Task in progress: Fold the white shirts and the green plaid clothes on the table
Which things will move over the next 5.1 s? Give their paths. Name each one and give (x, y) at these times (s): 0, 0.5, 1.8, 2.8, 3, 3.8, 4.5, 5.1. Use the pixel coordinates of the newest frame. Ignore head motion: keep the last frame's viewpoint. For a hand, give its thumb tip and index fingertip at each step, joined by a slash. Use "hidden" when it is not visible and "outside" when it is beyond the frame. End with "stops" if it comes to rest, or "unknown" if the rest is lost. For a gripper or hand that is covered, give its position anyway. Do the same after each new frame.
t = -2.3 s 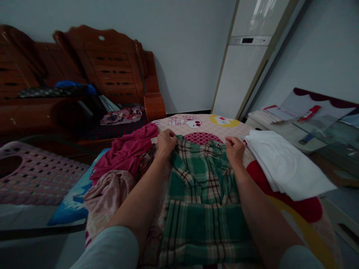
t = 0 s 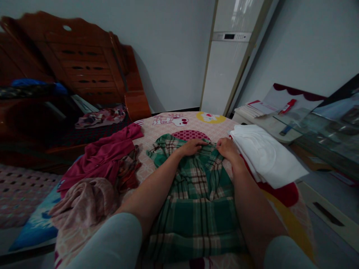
green plaid garment: (196, 194) (196, 193) (203, 192) (205, 192) (199, 192) (195, 188) stops
left hand: (199, 147)/(208, 145) (200, 139)/(208, 139) (202, 135)/(204, 132) (220, 141)/(223, 137) (213, 141)/(216, 134) (158, 145)/(155, 145) (155, 136)/(157, 134) (157, 148)/(159, 138)
right hand: (218, 147)/(216, 147) (216, 146)/(217, 147) (251, 137)/(247, 133) (247, 138)/(242, 135) (238, 136)/(236, 130) (179, 167)/(175, 161) (167, 182)/(171, 174) (175, 173)/(171, 173)

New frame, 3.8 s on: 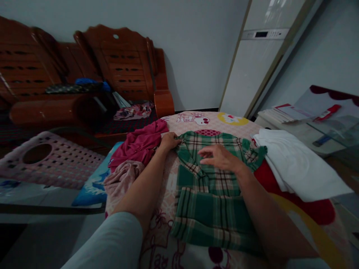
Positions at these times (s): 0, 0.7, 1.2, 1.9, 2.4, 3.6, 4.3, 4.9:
left hand: (181, 141)/(178, 140) (180, 132)/(181, 130) (181, 143)/(183, 134) (186, 130)/(187, 121) (180, 136)/(182, 133) (182, 133)/(187, 133) (180, 132)/(184, 131) (185, 133)/(184, 133)
right hand: (201, 162)/(197, 156) (189, 175)/(192, 168) (196, 167)/(192, 167) (202, 159)/(208, 164) (196, 154)/(192, 149) (212, 147)/(213, 146) (212, 144)/(212, 146) (213, 148)/(214, 146)

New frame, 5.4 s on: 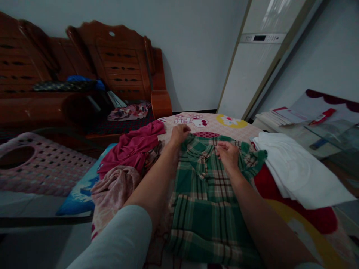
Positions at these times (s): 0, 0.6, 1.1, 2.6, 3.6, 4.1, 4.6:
left hand: (188, 134)/(190, 132) (203, 148)/(206, 146) (201, 144)/(204, 144) (204, 145)/(206, 144) (212, 157)/(213, 154) (233, 152)/(234, 144) (211, 142)/(214, 142)
right hand: (216, 146)/(216, 144) (202, 174)/(209, 177) (207, 179)/(214, 181) (207, 160)/(210, 164) (266, 151)/(267, 151) (234, 139)/(236, 141) (250, 138)/(247, 137)

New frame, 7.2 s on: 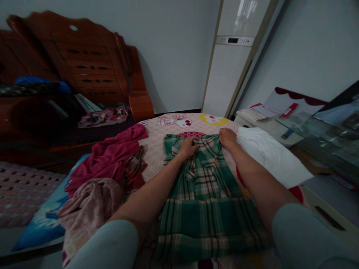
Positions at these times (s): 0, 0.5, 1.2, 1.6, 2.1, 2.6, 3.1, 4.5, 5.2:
green plaid garment: (205, 190) (205, 190) (200, 188) (200, 189) (198, 188) (197, 190) (198, 189) (199, 188) (203, 190)
left hand: (196, 146)/(199, 140) (194, 143)/(196, 140) (194, 146)/(197, 140) (200, 149)/(198, 154) (199, 162)/(201, 163) (212, 165)/(208, 161) (212, 165)/(209, 167) (208, 171)/(212, 169) (197, 164)/(195, 163)
right hand: (222, 137)/(219, 135) (220, 137)/(218, 137) (211, 148)/(205, 144) (208, 152)/(204, 146) (206, 152)/(203, 146) (206, 151)/(202, 146) (206, 151)/(202, 146) (203, 154)/(204, 146) (224, 139)/(217, 134)

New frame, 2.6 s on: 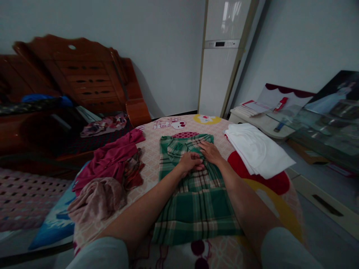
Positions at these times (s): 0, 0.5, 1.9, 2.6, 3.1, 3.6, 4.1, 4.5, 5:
left hand: (204, 161)/(200, 158) (205, 161)/(202, 163) (201, 167)/(205, 165) (187, 160)/(187, 160) (180, 198)/(181, 188) (181, 192)/(175, 189) (176, 197)/(173, 191) (178, 199)/(179, 192) (182, 200)/(185, 194)
right hand: (200, 149)/(197, 145) (199, 149)/(197, 145) (197, 152)/(198, 144) (209, 135)/(204, 132) (226, 192)/(221, 183) (223, 191)/(223, 186) (223, 192)/(222, 187) (223, 195)/(222, 190) (224, 197)/(221, 193)

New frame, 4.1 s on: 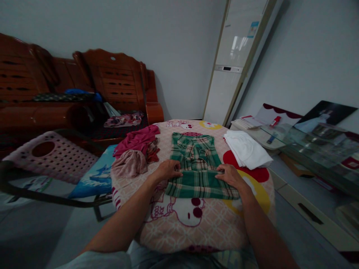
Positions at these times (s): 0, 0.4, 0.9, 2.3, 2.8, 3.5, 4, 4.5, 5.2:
green plaid garment: (197, 165) (198, 165) (197, 165) (198, 165) (195, 156) (195, 157) (194, 154) stops
left hand: (181, 175)/(179, 171) (183, 175)/(184, 171) (186, 176)/(188, 173) (183, 153)/(183, 152) (181, 135)/(181, 134) (183, 141)/(185, 137) (175, 148)/(176, 142) (172, 158)/(168, 165) (175, 155)/(175, 156)
right hand: (216, 176)/(217, 173) (216, 177)/(216, 174) (217, 178)/(215, 176) (216, 154)/(214, 153) (209, 135)/(207, 134) (203, 141)/(202, 137) (206, 149)/(204, 145) (224, 161)/(224, 166) (220, 161)/(219, 161)

